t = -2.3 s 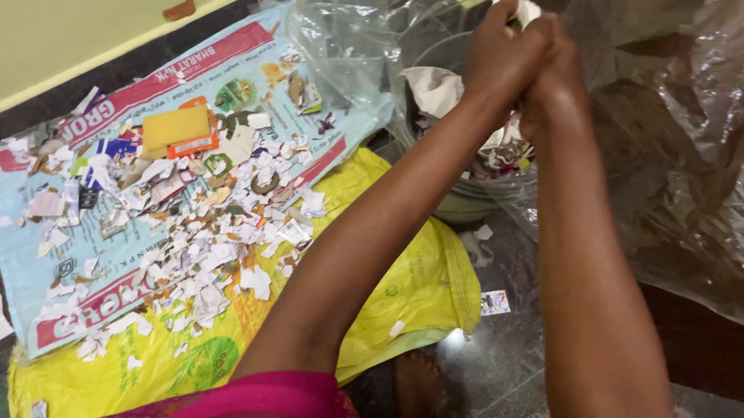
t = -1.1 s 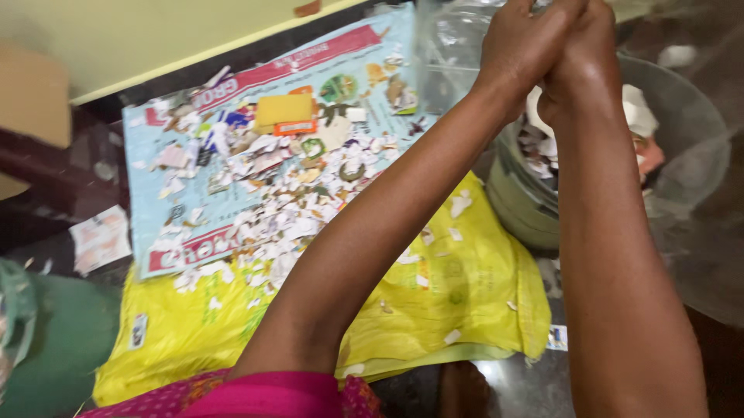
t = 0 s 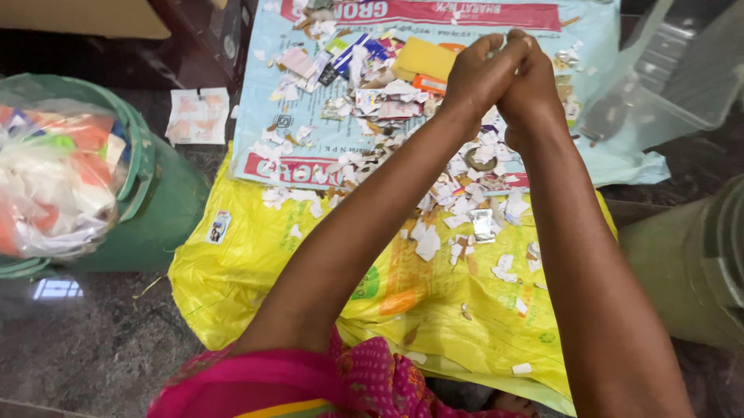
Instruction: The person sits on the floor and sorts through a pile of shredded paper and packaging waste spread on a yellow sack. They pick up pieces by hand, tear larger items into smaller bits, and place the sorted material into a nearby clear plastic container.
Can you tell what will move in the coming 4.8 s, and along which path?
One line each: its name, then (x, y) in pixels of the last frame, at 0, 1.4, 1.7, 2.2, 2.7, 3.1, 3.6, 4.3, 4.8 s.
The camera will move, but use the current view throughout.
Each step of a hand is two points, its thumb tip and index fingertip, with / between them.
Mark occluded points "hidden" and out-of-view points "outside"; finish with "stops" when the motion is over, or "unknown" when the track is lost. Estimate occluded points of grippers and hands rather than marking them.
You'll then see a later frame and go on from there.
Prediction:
handful of paper scraps: hidden (414, 193) (417, 197) (419, 161) (445, 149) (494, 141) (547, 138) (712, 106) outside
left hand: (527, 42)/(502, 38) (393, 180)/(368, 170) (410, 184)/(384, 174) (422, 162)/(410, 154) (448, 151)/(441, 145) (497, 148)/(484, 139) (549, 140)/(533, 127) (701, 107)/(688, 76) outside
right hand: (503, 53)/(509, 38) (423, 206)/(437, 167) (417, 212)/(427, 173) (409, 178)/(416, 156) (437, 165)/(449, 144) (492, 153)/(495, 140) (541, 150)/(547, 133) (688, 126)/(707, 94) outside

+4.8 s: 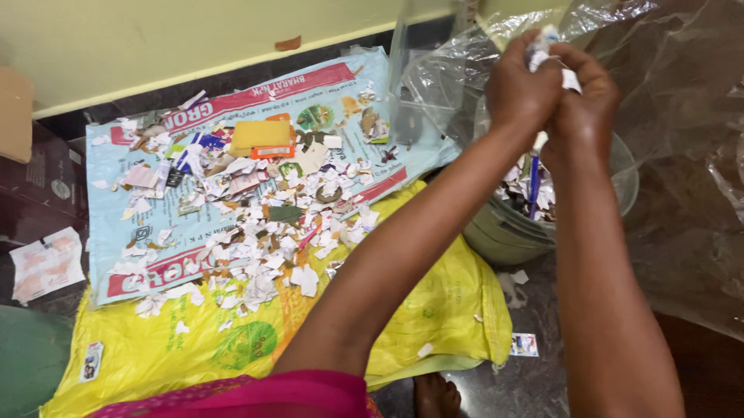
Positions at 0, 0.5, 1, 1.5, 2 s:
handful of paper scraps: (551, 60) (605, 96) (535, 181) stops
left hand: (552, 62)/(534, 31) (601, 95)/(579, 74) (599, 87)/(571, 75) (571, 66)/(553, 46) (373, 50)/(358, 33)
right hand: (545, 83)/(555, 49) (588, 114)/(617, 94) (588, 121)/(611, 102) (565, 61)/(573, 44) (367, 53)/(377, 31)

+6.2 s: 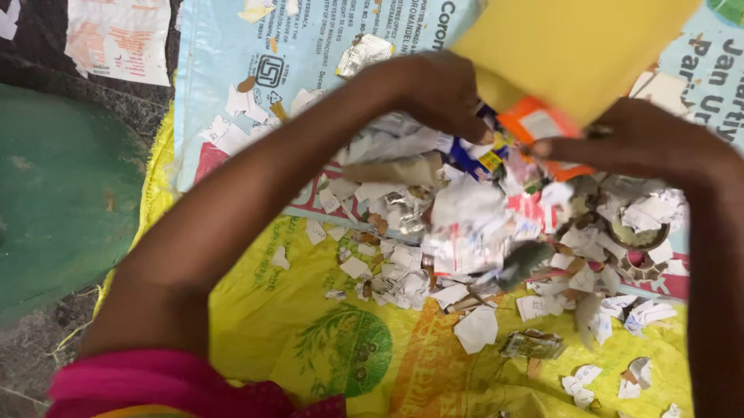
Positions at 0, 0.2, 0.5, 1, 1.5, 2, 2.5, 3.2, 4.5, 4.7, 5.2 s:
bunch of cardboard and paper scraps: hidden hidden hidden hidden hidden hidden hidden hidden (606, 234) (634, 253) outside
yellow envelope: (570, 49) (564, 61) (564, 61) (593, 62) (625, 63) stops
pile of shredded paper and wrappers: (488, 197) (517, 212) (517, 212) (483, 204) (445, 194) (527, 206) (473, 188) (535, 234) (520, 235) stops
right hand: (551, 144)/(566, 117) (628, 76)/(663, 48) unknown

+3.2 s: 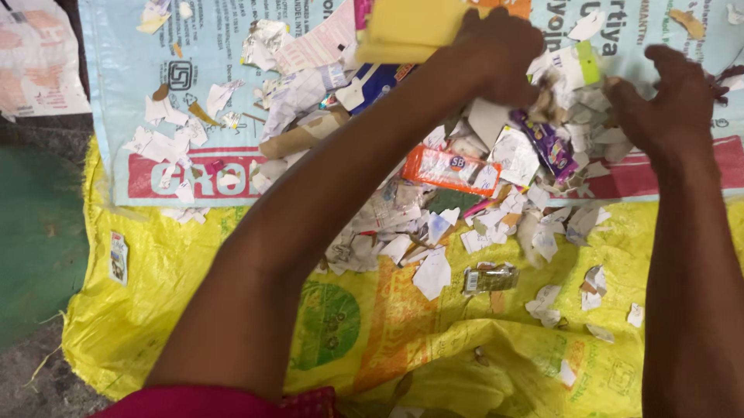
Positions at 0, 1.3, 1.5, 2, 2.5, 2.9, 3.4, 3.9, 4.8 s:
bunch of cardboard and paper scraps: hidden (502, 139) (519, 145) (740, 156) hidden hidden hidden outside outside
pile of shredded paper and wrappers: (453, 163) (410, 148) stops
left hand: (525, 101)/(523, 68) (473, 219)/(491, 167) (518, 201)/(528, 158) outside unknown
right hand: (603, 90)/(632, 61) (488, 221)/(515, 171) (503, 213)/(518, 174) (704, 262)/(732, 192) unknown

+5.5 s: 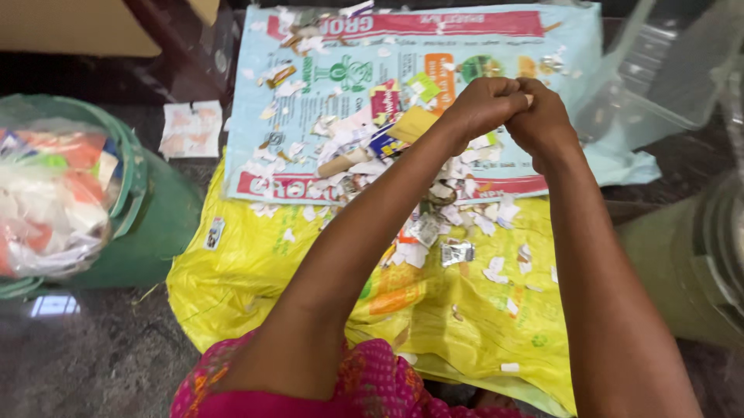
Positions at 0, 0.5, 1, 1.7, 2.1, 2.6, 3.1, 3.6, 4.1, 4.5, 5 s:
yellow envelope: (415, 125) (415, 125) (431, 128) (429, 136) (421, 114) (447, 98) (532, 113) (647, 73) outside outside outside
left hand: (525, 102)/(520, 108) (445, 114)/(438, 124) (409, 115)/(395, 112) (404, 132)/(390, 127) (418, 120)/(408, 122) (425, 108)/(428, 90) (516, 122)/(531, 117) (630, 75)/(636, 72) outside outside outside
right hand: (506, 111)/(507, 86) (436, 126)/(437, 112) (438, 139)/(454, 127) (442, 152)/(460, 142) (442, 133)/(441, 133) (453, 129)/(453, 135) (525, 119)/(537, 114) (632, 79)/(642, 57) outside outside outside

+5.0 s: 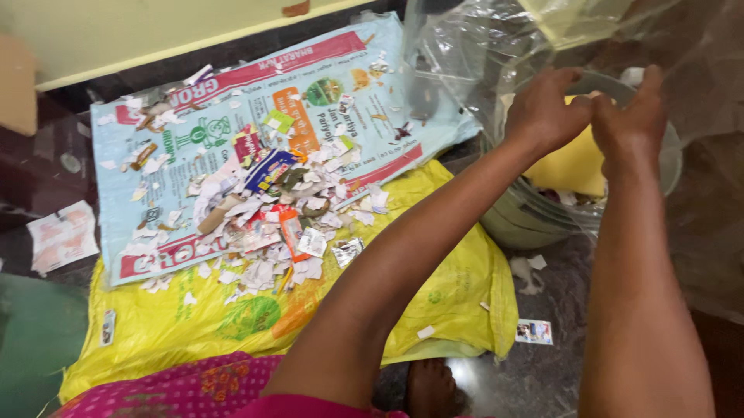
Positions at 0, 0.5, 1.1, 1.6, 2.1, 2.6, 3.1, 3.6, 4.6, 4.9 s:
bunch of paper scraps with cardboard tube: hidden hidden hidden (196, 219) (227, 211) (236, 214) (233, 201) (239, 167) (325, 149) (348, 141)
left hand: (592, 97)/(576, 69) (453, 49)/(438, 19) (248, 124)/(238, 111) (216, 180)/(218, 181) (216, 208)/(213, 206) (232, 222)/(227, 216) (247, 200)/(249, 205) (252, 169)/(261, 181) (325, 152)/(334, 158) (336, 142)/(341, 147)
right hand: (593, 99)/(642, 68) (471, 46)/outside (269, 130)/(279, 81) (217, 187)/(215, 157) (244, 221)/(241, 195) (258, 235)/(253, 206) (242, 219)/(238, 191) (253, 183)/(256, 153) (325, 157)/(363, 129) (342, 147)/(388, 120)

